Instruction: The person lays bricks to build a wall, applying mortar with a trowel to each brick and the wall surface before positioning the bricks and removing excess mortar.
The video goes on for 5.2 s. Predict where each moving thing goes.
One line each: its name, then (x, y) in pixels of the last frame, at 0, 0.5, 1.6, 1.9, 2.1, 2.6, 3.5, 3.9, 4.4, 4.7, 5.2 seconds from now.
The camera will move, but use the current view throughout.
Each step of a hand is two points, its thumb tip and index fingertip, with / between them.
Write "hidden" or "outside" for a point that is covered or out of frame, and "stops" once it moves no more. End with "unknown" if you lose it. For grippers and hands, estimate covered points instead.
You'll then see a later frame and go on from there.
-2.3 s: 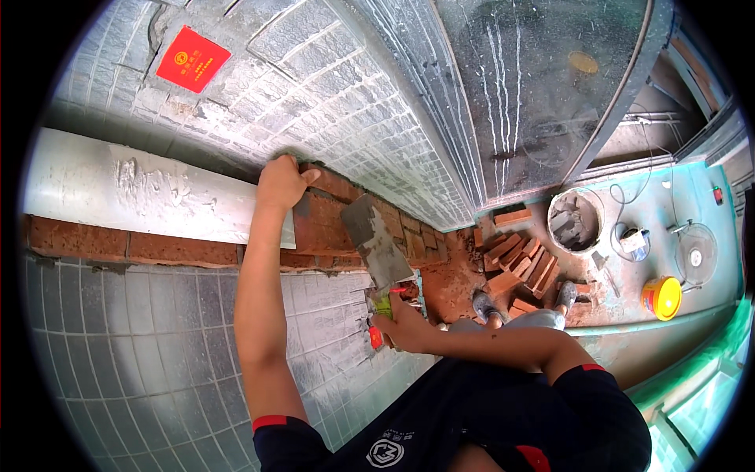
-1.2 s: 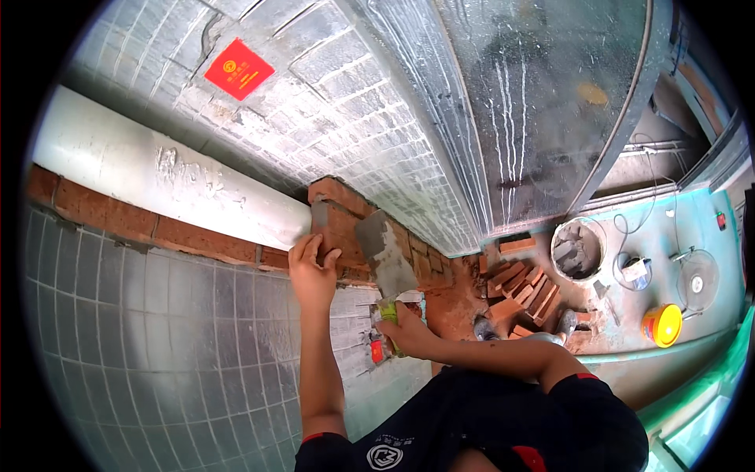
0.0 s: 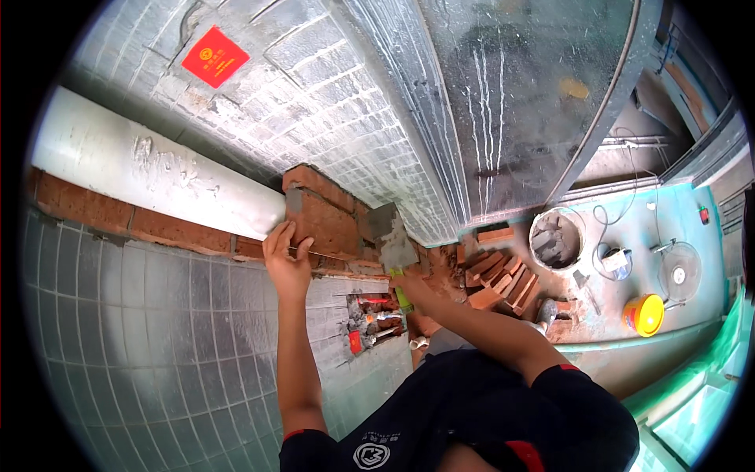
steel trowel with green handle: (394, 250) (383, 261) (526, 285) (522, 289) (546, 295) (573, 260) (546, 276) (420, 235) (338, 180) (360, 187) (387, 199)
right hand: (390, 282)/(391, 288) (383, 307)/(382, 300) (516, 311)/(515, 307) (516, 315)/(514, 311) (535, 313)/(531, 308) (570, 282)/(569, 279) (554, 290)/(550, 289) (460, 284)/(451, 275) (375, 226)/(374, 206) (393, 228)/(390, 211) (427, 232)/(420, 212)

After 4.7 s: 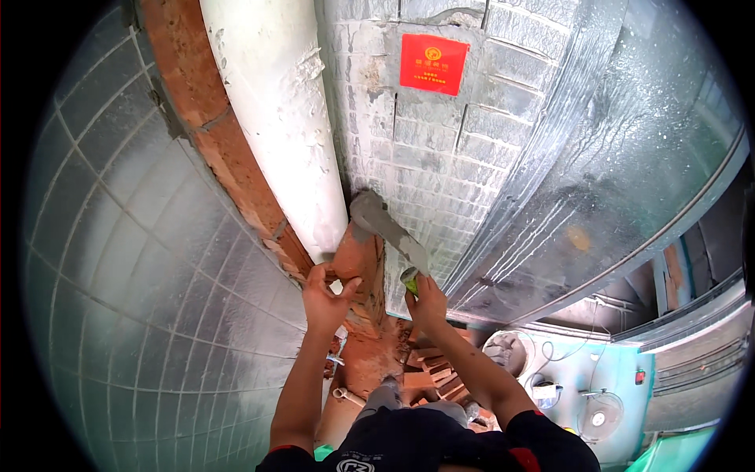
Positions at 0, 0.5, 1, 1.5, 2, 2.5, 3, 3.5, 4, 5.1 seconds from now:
steel trowel with green handle: (401, 242) (421, 266) (376, 257) (431, 307) (505, 387) (519, 416) (513, 416) (505, 409) (497, 362) (513, 355)
red clay brick: (453, 330) (453, 330) (453, 330) (453, 330) (453, 330) (453, 330) (453, 330) (453, 330) (444, 337) (477, 361)
left hand: (357, 280)/(340, 269) (357, 278)/(339, 267) (356, 279)/(340, 268) (360, 280)/(345, 269) (350, 293)/(324, 274) (399, 411)/(391, 414) (419, 420)/(413, 419) (443, 347)/(447, 336) (440, 338)/(439, 329) (465, 349)/(475, 361)
right hand: (409, 292)/(416, 277) (439, 311)/(444, 292) (378, 303)/(382, 286) (423, 342)/(427, 329) (486, 422)/(497, 413) (495, 437)/(504, 434) (489, 428)/(492, 430) (483, 421)/(485, 420) (500, 379)/(501, 377) (505, 396)/(505, 393)

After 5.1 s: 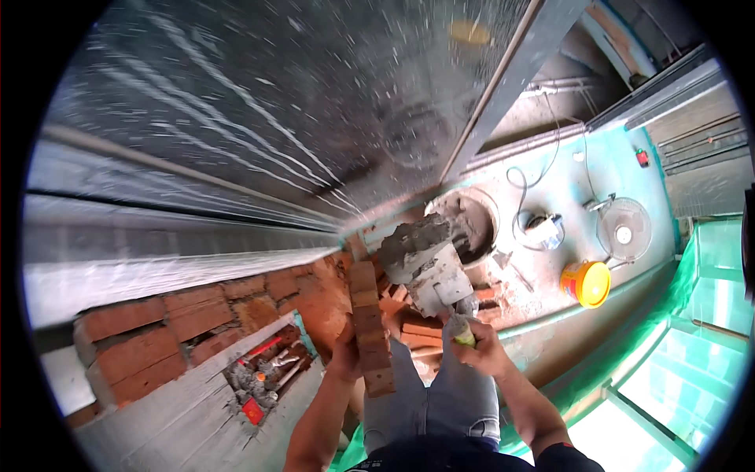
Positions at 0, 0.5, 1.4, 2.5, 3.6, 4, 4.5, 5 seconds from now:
steel trowel with green handle: (434, 274) (393, 291) (340, 317) outside outside outside (187, 325) (206, 385)
red clay brick: (370, 328) (304, 366) (250, 399) (156, 382) (207, 314) (208, 421) outside outside
left hand: (346, 318)/(381, 313) (253, 331)/(309, 317) (181, 358)/(233, 320) (128, 369)/(136, 322) (221, 349)/(224, 308) (196, 395)/(235, 408) outside outside
right hand: (452, 349)/(451, 342) (407, 348)/(418, 338) (366, 382)/(378, 377) outside unknown

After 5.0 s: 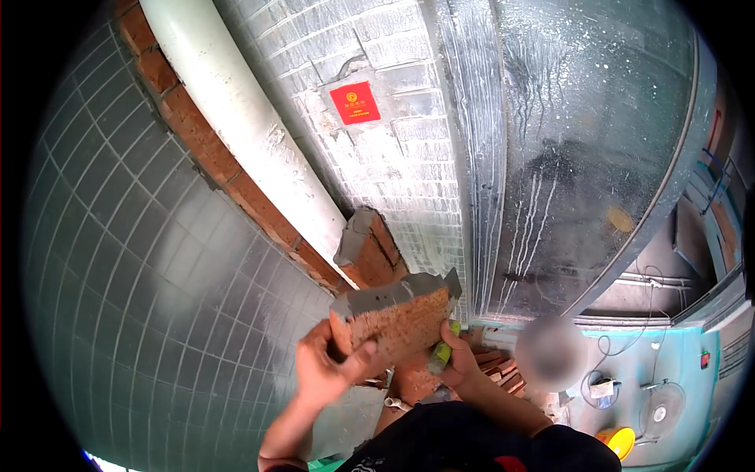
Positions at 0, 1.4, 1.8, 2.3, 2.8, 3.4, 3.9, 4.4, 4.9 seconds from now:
steel trowel with green handle: (451, 302) (409, 208) (404, 206) (406, 204) (405, 202) (427, 264) (387, 271) (385, 266) (385, 259)
red clay brick: (393, 321) (338, 196) (341, 196) (345, 194) (344, 192) (342, 190) stops
left hand: (371, 347)/(354, 333) (333, 159)/(319, 165) (335, 158)/(317, 164) (334, 176)/(320, 158) (328, 210)/(336, 164) (326, 210)/(334, 168) stops
right hand: (445, 324)/(431, 316) (354, 246)/(366, 234) (354, 242)/(367, 233) (357, 241)/(370, 230) (361, 242)/(374, 231) (435, 301)/(443, 288) (432, 290)/(425, 269) (428, 284)/(425, 262) (426, 286)/(424, 265)

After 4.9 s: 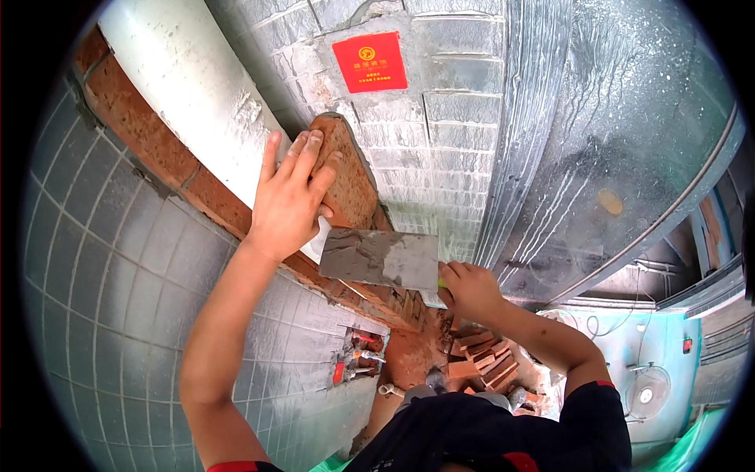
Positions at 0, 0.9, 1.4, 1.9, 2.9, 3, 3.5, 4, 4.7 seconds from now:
steel trowel with green handle: (393, 261) (410, 188) (424, 235) (419, 254) (405, 273) (400, 280) (507, 367) (560, 397) (540, 351)
left hand: (324, 209)/(337, 157) (321, 203)/(330, 130) (321, 201)/(333, 129) (322, 202)/(330, 131) (320, 202)/(328, 132) (319, 202)/(327, 131) (392, 277)/(378, 249) (464, 394)/(461, 391) (501, 373)/(494, 361)
right hand: (442, 292)/(441, 269) (418, 253)/(439, 247) (431, 285)/(445, 279) (414, 307)/(413, 312) (399, 331)/(404, 334) (401, 338)/(405, 340) (491, 412)/(490, 411) (544, 421)/(542, 425) (545, 370)/(545, 369)

